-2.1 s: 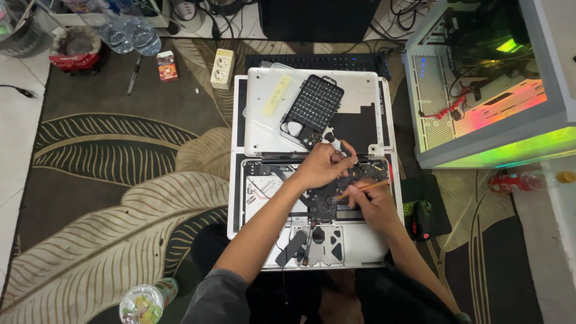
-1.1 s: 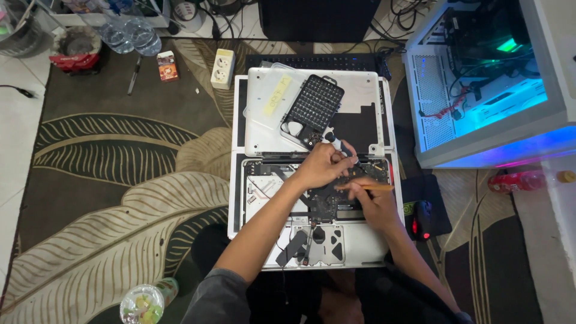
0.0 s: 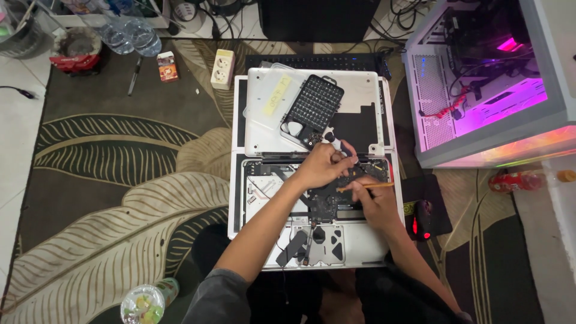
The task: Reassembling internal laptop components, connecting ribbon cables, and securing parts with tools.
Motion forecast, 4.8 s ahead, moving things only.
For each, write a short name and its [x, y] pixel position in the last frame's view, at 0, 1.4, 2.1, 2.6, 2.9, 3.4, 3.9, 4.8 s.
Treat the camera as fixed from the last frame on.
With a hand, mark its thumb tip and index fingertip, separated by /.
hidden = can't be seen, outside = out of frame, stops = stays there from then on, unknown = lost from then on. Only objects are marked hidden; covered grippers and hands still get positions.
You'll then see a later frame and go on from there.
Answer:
small orange-handled brush: [365, 187] [364, 188] [362, 190] [362, 189] [378, 186] [380, 187] stops
right hand: [354, 185]/[349, 196] [353, 186]/[347, 196] [352, 187]/[352, 204] [350, 187]/[347, 199] [365, 183]/[359, 188] [368, 182]/[361, 189] stops

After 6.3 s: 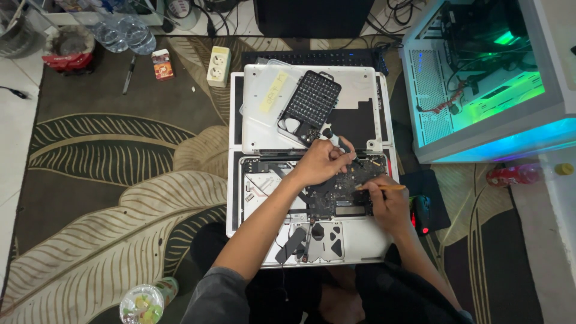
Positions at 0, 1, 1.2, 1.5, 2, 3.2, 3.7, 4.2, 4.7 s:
small orange-handled brush: [380, 187] [381, 186] [381, 186] [381, 186] [381, 186] [381, 186] [397, 179] [400, 181] [411, 200]
right hand: [370, 181]/[363, 191] [370, 183]/[363, 189] [371, 183]/[363, 189] [370, 182]/[363, 189] [371, 182]/[363, 189] [370, 181]/[362, 188] [390, 170]/[379, 181] [391, 174]/[381, 182] [409, 193]/[393, 206]

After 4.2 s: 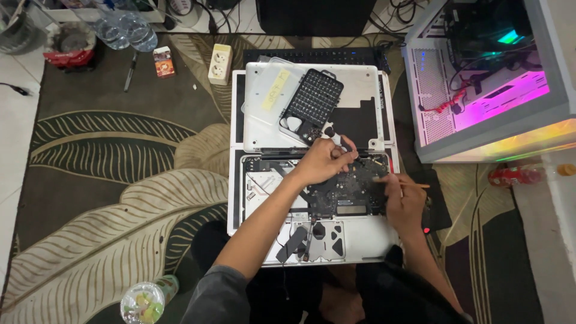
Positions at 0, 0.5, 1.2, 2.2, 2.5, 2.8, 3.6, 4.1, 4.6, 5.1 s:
small orange-handled brush: [401, 183] [412, 201] [410, 190] [406, 181] [403, 182] [398, 182] [391, 187] [388, 188] [389, 188] [391, 185]
right hand: [392, 176]/[382, 183] [410, 194]/[394, 207] [403, 180]/[391, 188] [400, 172]/[388, 180] [396, 173]/[385, 181] [389, 175]/[379, 184] [383, 180]/[374, 195] [378, 182]/[372, 193] [377, 180]/[369, 189] [383, 179]/[373, 191]

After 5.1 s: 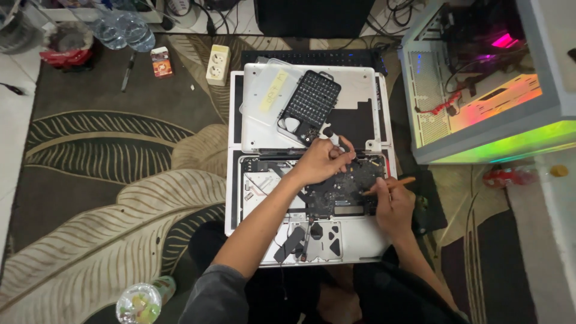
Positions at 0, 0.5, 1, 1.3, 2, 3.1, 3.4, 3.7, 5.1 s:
right hand: [381, 180]/[372, 191] [377, 179]/[369, 190] [376, 180]/[367, 190] [375, 179]/[367, 187] [376, 179]/[367, 190] [376, 179]/[368, 190] [376, 179]/[369, 191] [378, 178]/[371, 190] [390, 174]/[382, 184]

